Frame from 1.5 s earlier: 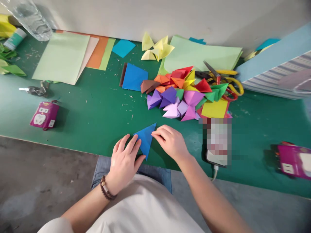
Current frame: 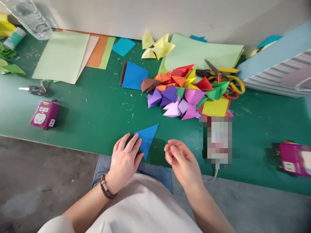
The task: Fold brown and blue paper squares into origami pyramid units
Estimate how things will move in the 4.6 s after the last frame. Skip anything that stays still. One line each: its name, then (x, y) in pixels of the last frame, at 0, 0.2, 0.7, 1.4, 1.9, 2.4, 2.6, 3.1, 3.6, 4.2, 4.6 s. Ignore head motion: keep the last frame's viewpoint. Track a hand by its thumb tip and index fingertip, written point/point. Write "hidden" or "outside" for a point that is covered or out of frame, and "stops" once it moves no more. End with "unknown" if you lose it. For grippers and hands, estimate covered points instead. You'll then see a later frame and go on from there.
blue origami paper square: (147, 138) (147, 137) (147, 138) (147, 138) (145, 141) (150, 140) (151, 140) (144, 144) (146, 142) (144, 144) (141, 141)
left hand: (141, 152)/(142, 141) (141, 152)/(142, 141) (140, 152)/(141, 141) (140, 152)/(142, 141) (143, 152)/(139, 142) (138, 143)/(149, 139) (139, 143)/(149, 140) (127, 148)/(137, 150) (138, 148)/(144, 144) (137, 155)/(139, 146) (134, 152)/(136, 145)
right hand: (170, 148)/(166, 145) (170, 146)/(166, 143) (174, 154)/(180, 160) (173, 145)/(170, 156) (160, 146)/(160, 145) (157, 148)/(155, 142) (154, 154)/(155, 144) (158, 154)/(153, 152) (155, 154)/(150, 152) (156, 147)/(155, 145) (146, 132)/(149, 132)

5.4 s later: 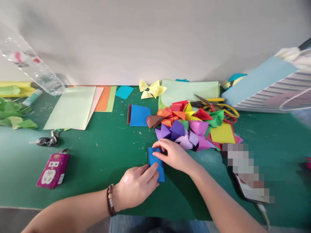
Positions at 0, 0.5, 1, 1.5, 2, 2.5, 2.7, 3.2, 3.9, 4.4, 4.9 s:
left hand: (156, 182)/(158, 173) (152, 178)/(156, 174) (152, 178)/(155, 176) (153, 178)/(156, 175) (153, 177)/(156, 175) (153, 177)/(156, 175) (152, 177)/(156, 175) (153, 173)/(154, 172) (154, 172)/(158, 167) stops
right hand: (155, 151)/(154, 149) (154, 151)/(152, 148) (154, 151)/(152, 148) (154, 151)/(152, 148) (155, 152)/(152, 147) (154, 151)/(152, 147) (154, 152)/(152, 148) (154, 152)/(152, 148) (168, 154)/(163, 149) (168, 162)/(169, 162) (168, 149)/(168, 150)

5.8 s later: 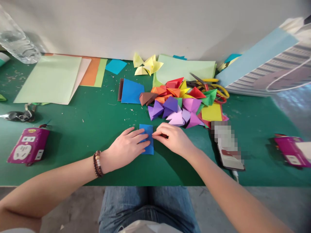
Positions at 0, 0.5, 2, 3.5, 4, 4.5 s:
blue origami paper square: (147, 139) (147, 139) (147, 143) (151, 146) (153, 146) (156, 142)
left hand: (144, 150)/(150, 144) (145, 150)/(148, 142) (149, 162)/(151, 135) (141, 147)/(140, 148) (148, 173)/(148, 162) (152, 184)/(159, 160)
right hand: (154, 135)/(154, 138) (153, 144)/(153, 147) (154, 130)/(145, 120) (165, 157)/(157, 154) (160, 141)/(163, 141) (156, 140)/(158, 138)

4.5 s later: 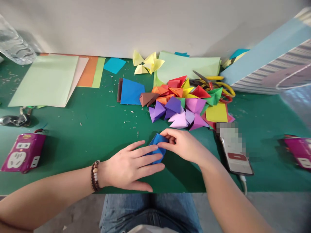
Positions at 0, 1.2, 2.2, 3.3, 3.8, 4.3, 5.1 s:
blue origami paper square: (158, 146) (153, 149) stops
left hand: (154, 194)/(161, 167) (152, 180)/(151, 163) (148, 173)/(149, 163) (144, 173)/(148, 164) stops
right hand: (158, 144)/(160, 142) (150, 137)/(149, 135) (148, 138)/(149, 135) (149, 134)/(149, 134) (155, 137)/(151, 131) (163, 150)/(161, 149) (162, 132)/(162, 132)

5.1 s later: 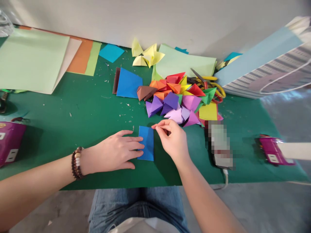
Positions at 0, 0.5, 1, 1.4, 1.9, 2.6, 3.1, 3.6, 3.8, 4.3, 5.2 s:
blue origami paper square: (146, 143) (146, 143) (146, 143) (146, 144) (146, 143) (145, 143) (145, 143) (145, 143) (144, 143) (139, 132) (136, 121)
left hand: (136, 169)/(142, 156) (135, 168)/(142, 156) (135, 168)/(142, 157) (135, 168)/(142, 156) (135, 168)/(142, 156) (138, 176)/(143, 157) (137, 175)/(143, 157) (138, 174)/(143, 158) (139, 169)/(143, 156) (134, 144)/(135, 144) (126, 137)/(135, 130)
right hand: (157, 127)/(157, 128) (154, 131)/(154, 133) (153, 142)/(152, 144) (154, 152)/(153, 154) (155, 158)/(153, 161) (157, 155)/(161, 156) (152, 134)/(159, 137) (153, 127)/(156, 127) (153, 141)/(150, 134) (141, 127)/(133, 112) (142, 124)/(142, 115)

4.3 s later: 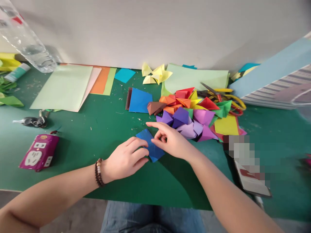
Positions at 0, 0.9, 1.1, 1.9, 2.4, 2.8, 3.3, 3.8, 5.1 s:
blue origami paper square: (151, 146) (148, 135) (148, 133) (152, 146) (160, 159) (161, 160) (160, 155) (160, 154) (162, 154)
left hand: (147, 157)/(147, 157) (139, 150)/(148, 143) (146, 154)/(145, 135) (136, 146)/(149, 143) (150, 174)/(150, 167) (152, 174)/(155, 173) (152, 174)/(160, 173) (151, 174)/(161, 173) (153, 172)/(161, 169)
right hand: (153, 140)/(145, 126) (155, 137)/(154, 129) (154, 136)/(156, 127) (168, 155)/(164, 148) (173, 170)/(164, 169) (170, 175)/(167, 174) (166, 166)/(169, 171) (167, 164)/(172, 172) (168, 169)/(168, 174)

